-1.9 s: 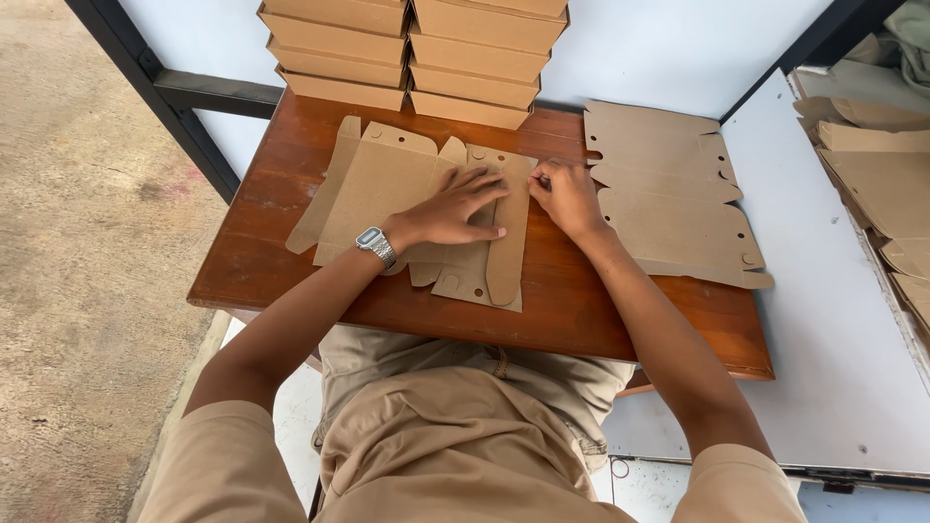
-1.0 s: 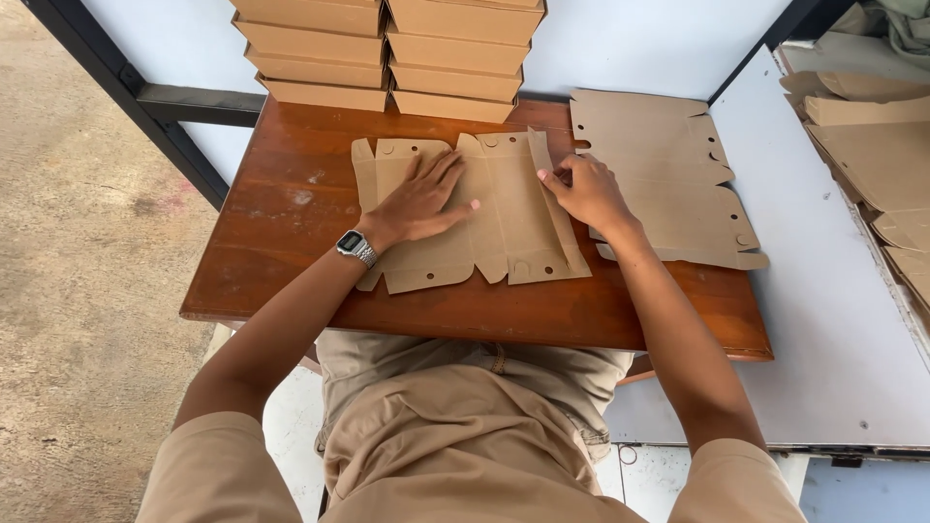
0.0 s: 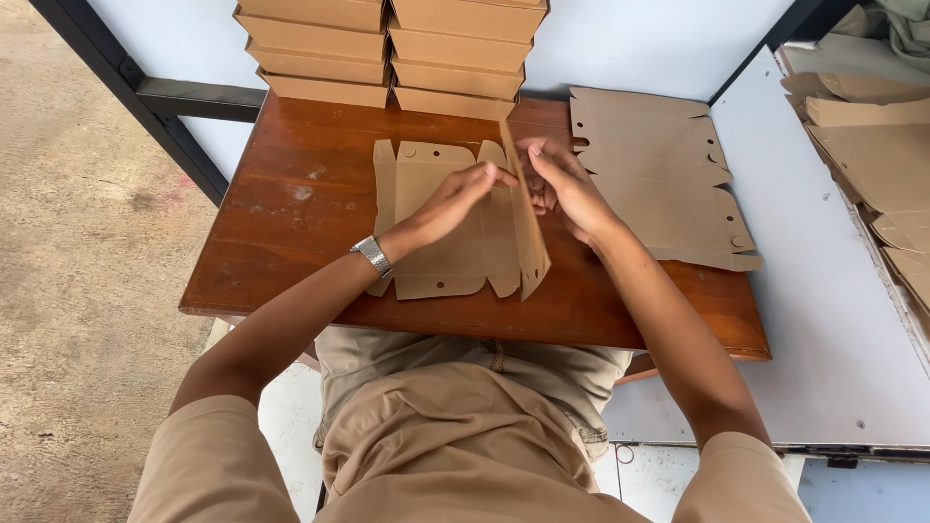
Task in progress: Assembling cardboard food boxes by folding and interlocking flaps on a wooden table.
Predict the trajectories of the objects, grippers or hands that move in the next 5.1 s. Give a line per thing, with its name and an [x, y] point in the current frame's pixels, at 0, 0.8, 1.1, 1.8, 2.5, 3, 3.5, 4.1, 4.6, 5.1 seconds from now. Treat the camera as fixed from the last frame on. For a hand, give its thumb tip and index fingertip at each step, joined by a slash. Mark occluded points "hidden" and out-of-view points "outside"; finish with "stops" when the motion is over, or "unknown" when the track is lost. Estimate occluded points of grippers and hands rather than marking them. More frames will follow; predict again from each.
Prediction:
brown die-cut cardboard box blank: [465, 216] [447, 202] [444, 202] stops
left hand: [496, 163]/[521, 184] [456, 198]/[467, 156] [477, 200]/[474, 170] [477, 205]/[487, 175] stops
right hand: [538, 148]/[524, 157] [502, 222]/[497, 207] [502, 219]/[500, 210] [514, 169]/[516, 169] [515, 164]/[518, 164] [506, 198]/[506, 196] [498, 221]/[501, 221] [493, 256]/[503, 253] [503, 224]/[507, 223] [510, 185]/[513, 185]

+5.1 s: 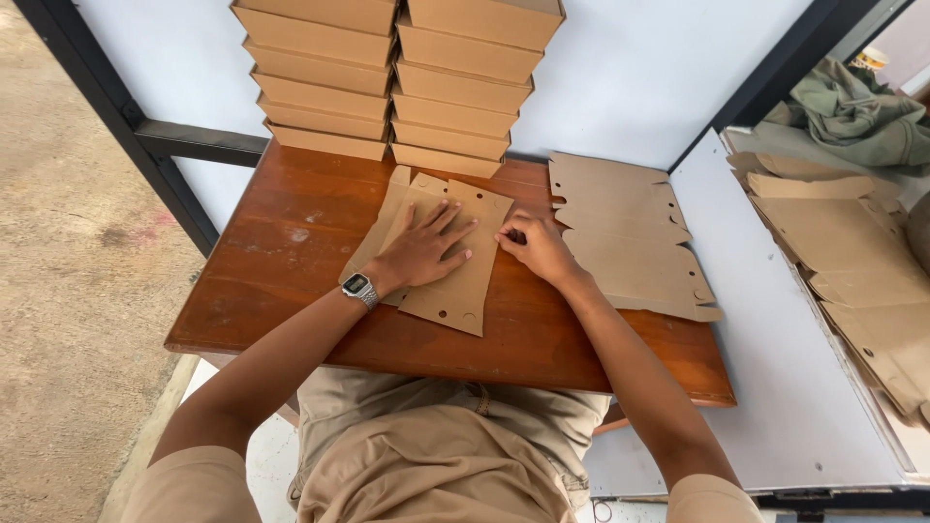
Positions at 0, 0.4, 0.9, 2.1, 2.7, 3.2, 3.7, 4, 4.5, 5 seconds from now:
brown die-cut cardboard box blank: [432, 248] [431, 248] [436, 252] [439, 252] [439, 254] [448, 248] [444, 245] [439, 247] [421, 233] [414, 243]
left hand: [472, 254]/[476, 226] [471, 254]/[476, 227] [472, 256]/[476, 229] [474, 261]/[472, 230] [472, 249]/[468, 224] [453, 207]/[443, 215] [438, 165]/[450, 197] [415, 160]/[423, 211] [407, 154]/[408, 184] [425, 184]/[420, 192]
right hand: [498, 237]/[501, 237] [501, 222]/[506, 223] [504, 217]/[504, 217] [492, 267]/[495, 268] [486, 310]/[491, 299] [510, 266]/[515, 258] [494, 257]/[510, 252] [493, 246]/[510, 262] [469, 235]/[482, 229] [455, 253]/[469, 234]

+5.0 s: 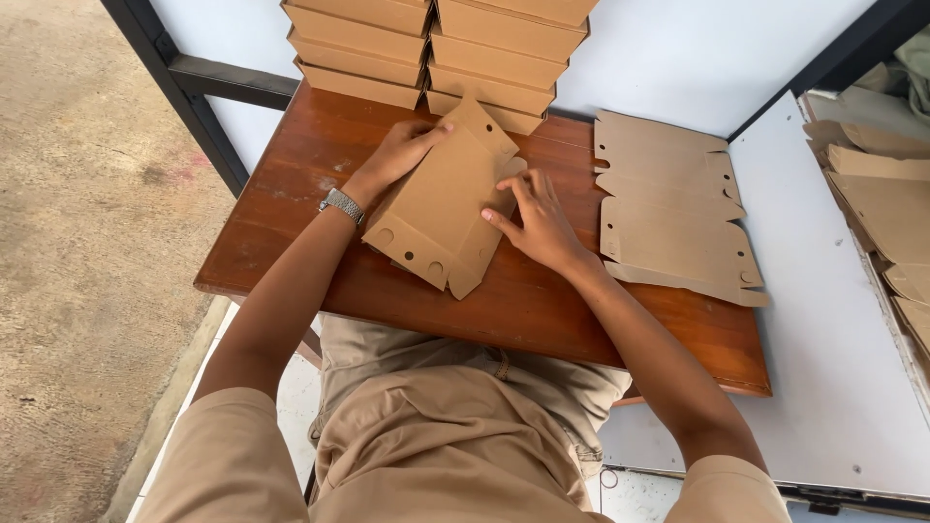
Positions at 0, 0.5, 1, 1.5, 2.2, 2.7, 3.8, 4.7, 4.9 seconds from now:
brown die-cut cardboard box blank: [443, 198] [447, 209] stops
left hand: [460, 134]/[453, 143] [505, 229]/[508, 192] [509, 223]/[521, 199] [509, 221]/[522, 198] [505, 235]/[518, 200] stops
right hand: [485, 211]/[503, 191] [511, 211]/[509, 200] [536, 184]/[536, 184] [538, 181]/[539, 178] [518, 237]/[523, 234] [502, 266]/[511, 267] [511, 246]/[514, 244] [533, 191]/[539, 192] [526, 216]/[529, 213]

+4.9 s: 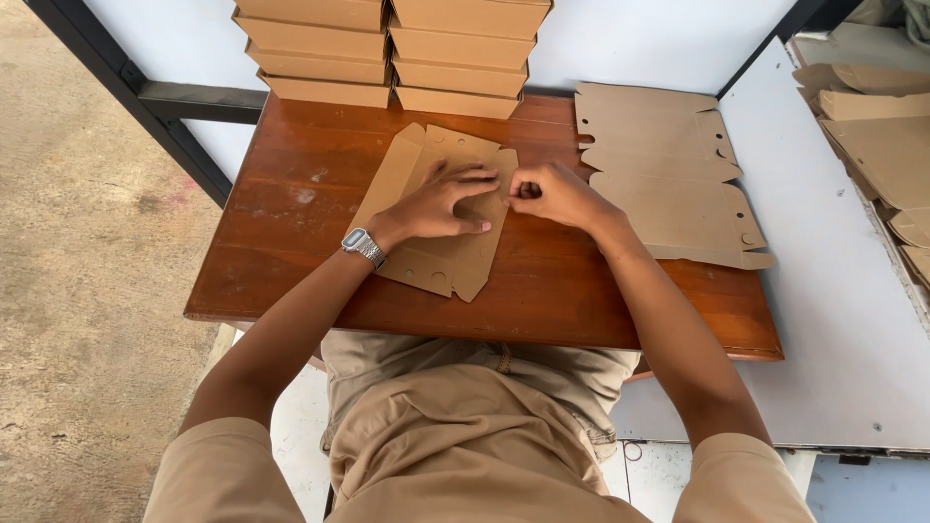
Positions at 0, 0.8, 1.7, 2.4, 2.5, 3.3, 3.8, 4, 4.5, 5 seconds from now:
brown die-cut cardboard box blank: [437, 209] [435, 210] [444, 194] [484, 228] [477, 221] [394, 206] stops
left hand: [489, 230]/[498, 189] [429, 145]/[384, 162] [438, 164]/[440, 170] [343, 219]/[382, 220] [365, 220]/[384, 204] [497, 176]/[496, 166] [496, 201]/[489, 166] [493, 204]/[491, 165] [499, 211]/[500, 167] [500, 210]/[501, 168]
right hand: [512, 203]/[515, 200] [509, 248]/[519, 238] [501, 251]/[504, 235] [576, 195]/[585, 201] [570, 197]/[581, 204] [503, 203]/[504, 176] [503, 218]/[502, 208] [509, 199]/[507, 197] [514, 173]/[513, 172] [514, 158]/[515, 158]

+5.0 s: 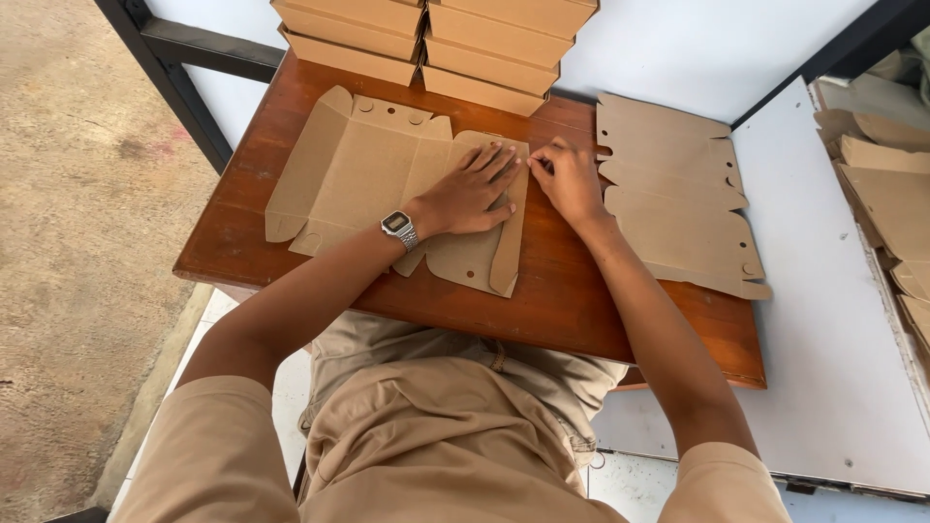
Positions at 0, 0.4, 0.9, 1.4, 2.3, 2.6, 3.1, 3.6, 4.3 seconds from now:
brown die-cut cardboard box blank: [400, 190] [399, 189] [399, 191] [399, 192] [400, 191] [402, 192] [403, 192] [430, 204] [412, 220]
left hand: [515, 210]/[520, 167] [515, 210]/[519, 166] [514, 210]/[516, 167] [515, 210]/[516, 168] [516, 211]/[519, 168] [517, 211]/[521, 168] [519, 193]/[523, 140] [545, 255]/[553, 210] [441, 299]/[439, 235]
right hand: [534, 159]/[534, 159] [534, 169]/[533, 168] [526, 213]/[523, 213] [518, 249]/[518, 255] [518, 271]/[518, 274] [515, 277]/[514, 277] [550, 179]/[554, 194] [590, 164]/[602, 185] [604, 151]/[612, 175]

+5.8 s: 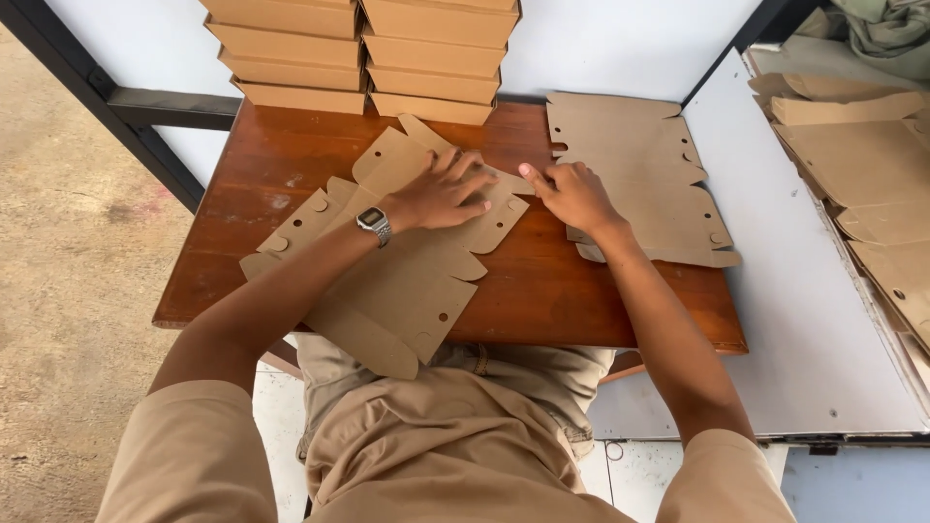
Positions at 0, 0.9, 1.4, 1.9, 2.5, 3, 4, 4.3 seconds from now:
brown die-cut cardboard box blank: [392, 247] [401, 264] [401, 262] [400, 264] [399, 264] [428, 273] [459, 267] [463, 270]
right hand: [527, 167]/[545, 201] [511, 186]/[508, 185] [510, 175]/[511, 175] [510, 174]/[511, 173] [506, 191]/[508, 185] [526, 165]/[542, 187] [502, 198]/[491, 196] [505, 186]/[503, 185]

